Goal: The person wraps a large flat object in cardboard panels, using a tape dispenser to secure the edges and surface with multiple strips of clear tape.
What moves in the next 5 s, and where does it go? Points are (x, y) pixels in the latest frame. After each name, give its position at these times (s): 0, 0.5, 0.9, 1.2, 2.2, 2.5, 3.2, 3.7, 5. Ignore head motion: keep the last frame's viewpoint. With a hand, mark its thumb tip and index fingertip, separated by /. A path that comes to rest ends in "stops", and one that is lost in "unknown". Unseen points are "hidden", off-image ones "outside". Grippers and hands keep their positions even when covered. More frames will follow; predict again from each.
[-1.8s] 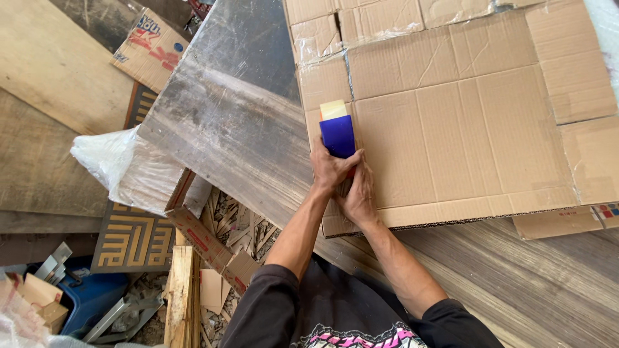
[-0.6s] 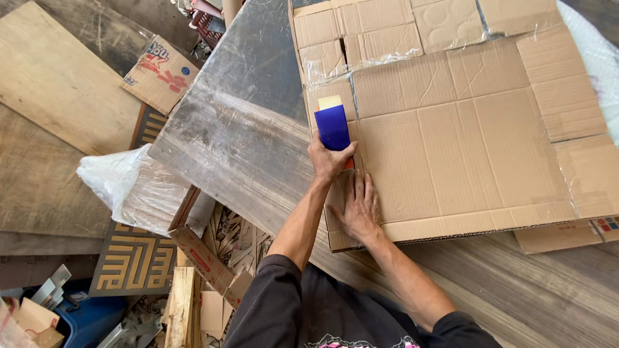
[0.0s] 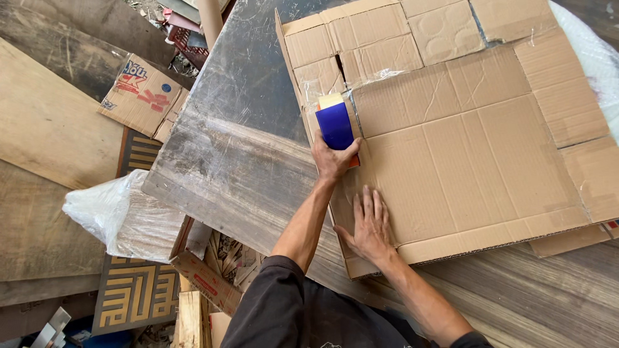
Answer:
blue and orange tape dispenser: (335, 126) (323, 105) (318, 90) (313, 66) (317, 45) (316, 42) (304, 36) (293, 46) (434, 147)
left hand: (360, 139)/(331, 133) (351, 117)/(320, 112) (346, 99)/(315, 96) (339, 73)/(310, 71) (327, 93)/(309, 78) (325, 92)/(311, 80) (319, 88)/(316, 91) (320, 94)/(319, 93) (388, 185)/(349, 152)
right hand: (333, 228)/(354, 196) (316, 216)/(340, 185) (315, 163)/(332, 142) (306, 164)/(333, 138) (325, 124)/(336, 115) (303, 53)/(327, 26) (281, 44)/(300, 33) (275, 61)/(295, 53) (418, 140)/(441, 135)

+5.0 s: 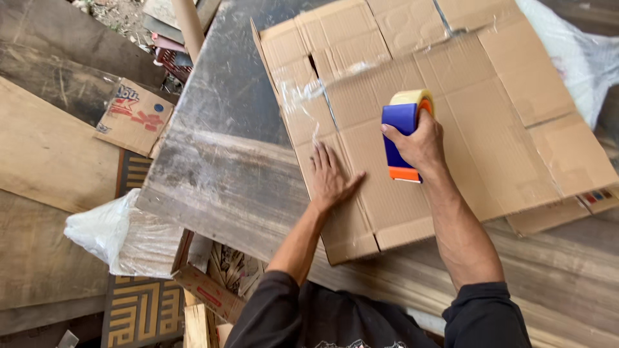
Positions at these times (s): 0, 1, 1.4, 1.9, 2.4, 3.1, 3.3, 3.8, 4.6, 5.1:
blue and orange tape dispenser: (404, 133) (435, 188) (443, 184) (448, 186) (415, 181) (378, 160) (375, 165) (378, 158) (376, 154) (379, 153)
large flat cardboard-wrapped package: (426, 111) (404, 101) (398, 94) (391, 97) (395, 89) stops
left hand: (366, 174)/(327, 147) (355, 217)/(342, 182) (384, 212)/(391, 186) (400, 221)/(406, 192) (391, 222)/(389, 204) (369, 225)/(366, 221) (375, 219)/(370, 216) (377, 202)/(371, 201) (382, 209)/(379, 210) (387, 209)/(360, 178)
right hand: (385, 126)/(408, 120) (420, 198)/(441, 189) (429, 188)/(453, 184) (434, 186)/(455, 181) (410, 163)/(421, 171) (359, 166)/(372, 153) (361, 176)/(375, 164) (367, 167)/(381, 155) (366, 160)/(385, 150) (372, 150)/(382, 149)

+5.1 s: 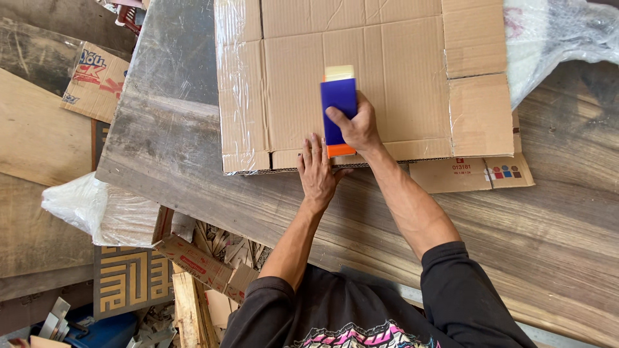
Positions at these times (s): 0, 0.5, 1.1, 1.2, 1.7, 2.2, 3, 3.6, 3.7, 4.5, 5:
blue and orange tape dispenser: (339, 109) (338, 81) (334, 84) (333, 85) (338, 94) (336, 87) (336, 87) (336, 87) (338, 89) (354, 95) (348, 39)
large flat cardboard-wrapped package: (360, 43) (360, 43) (360, 43) (360, 43) (360, 43) (363, 26) (365, 28) (363, 24) (366, 27) (361, 82) (361, 82)
left hand: (353, 172)/(324, 139) (354, 172)/(325, 140) (351, 153)/(333, 140) (351, 148)/(325, 141) (351, 158)/(321, 121) (344, 141)/(318, 107) (300, 170)/(280, 158) (301, 170)/(282, 156) (307, 175)/(284, 164) (361, 163)/(337, 104) (367, 158)/(334, 104)
right hand: (323, 105)/(336, 104) (320, 76)/(339, 77) (320, 95)/(345, 76) (318, 111)/(344, 77) (319, 141)/(354, 86) (341, 160)/(356, 132) (348, 166)/(358, 141) (330, 159)/(353, 116) (324, 140)/(356, 99) (335, 109)/(360, 93) (326, 44)/(353, 33)

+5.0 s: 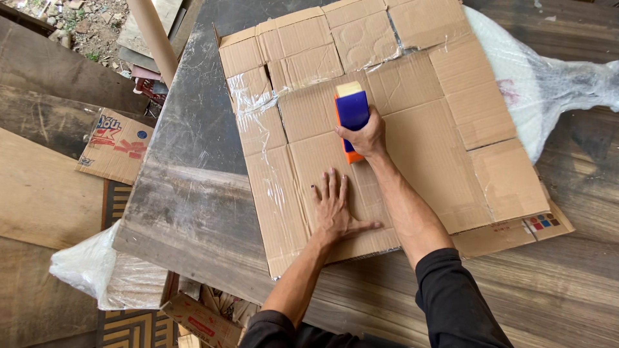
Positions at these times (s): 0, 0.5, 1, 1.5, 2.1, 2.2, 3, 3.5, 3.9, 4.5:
blue and orange tape dispenser: (353, 118) (351, 121) (353, 132) (350, 170) (346, 159) (344, 153) (317, 82) (318, 84) (303, 55) (287, 62)
left hand: (382, 230)/(345, 177) (334, 157)/(333, 118) (332, 104)/(314, 85) (329, 149)/(306, 124) (327, 145)/(309, 124) (326, 145)/(309, 123) (338, 140)/(310, 124) (336, 135)/(301, 106) (336, 128)/(304, 104) (309, 112)/(307, 115)
right hand: (335, 127)/(358, 116) (333, 148)/(371, 122) (337, 160)/(370, 135) (339, 197)/(364, 173) (329, 168)/(349, 154) (327, 160)/(347, 146) (298, 86)/(317, 74) (298, 89)/(318, 76) (283, 61)/(303, 47) (275, 80)/(291, 63)

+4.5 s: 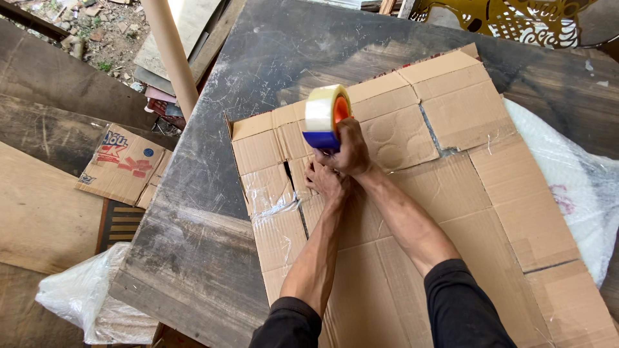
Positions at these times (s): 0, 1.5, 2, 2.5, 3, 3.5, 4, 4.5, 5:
blue and orange tape dispenser: (326, 121) (441, 233) (386, 189) (386, 189) (386, 189) (386, 189) (386, 189) (382, 181) (385, 221)
large flat cardboard-wrapped package: (406, 220) (403, 239) (396, 240) (357, 165) (351, 161) (349, 157) (344, 151) (343, 160) (343, 160)
left hand: (340, 168)/(338, 170) outside/(427, 309) outside/(454, 331) (337, 320)/(349, 267) outside/(399, 301) (403, 326)/(402, 296) (400, 327)/(392, 284) (406, 338)/(397, 284) (390, 323)/(382, 312)
right hand: (315, 146)/(335, 129) (439, 289)/(474, 258) (458, 322)/(505, 299) outside/(411, 308) outside/(404, 310) (417, 329)/(415, 308) (411, 332)/(433, 286) (350, 216)/(377, 173) (373, 234)/(381, 214)

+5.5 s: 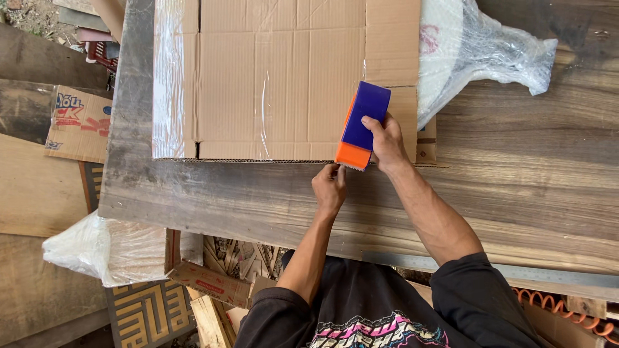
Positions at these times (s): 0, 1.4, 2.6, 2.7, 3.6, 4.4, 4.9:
blue and orange tape dispenser: (364, 123) (346, 141) (329, 105) (330, 104) (331, 101) (330, 105) (326, 102)
left hand: (344, 166)/(341, 168) (332, 179)/(331, 172) (331, 161)/(335, 161) (331, 161)/(332, 169) (346, 168)/(344, 174) (347, 157)/(313, 125) (347, 151)/(313, 114)
right hand: (360, 117)/(363, 114) (336, 146)/(348, 138) (319, 124)/(335, 107) (318, 121)/(335, 104) (325, 120)/(338, 102) (319, 132)/(337, 99) (311, 107)/(328, 88)

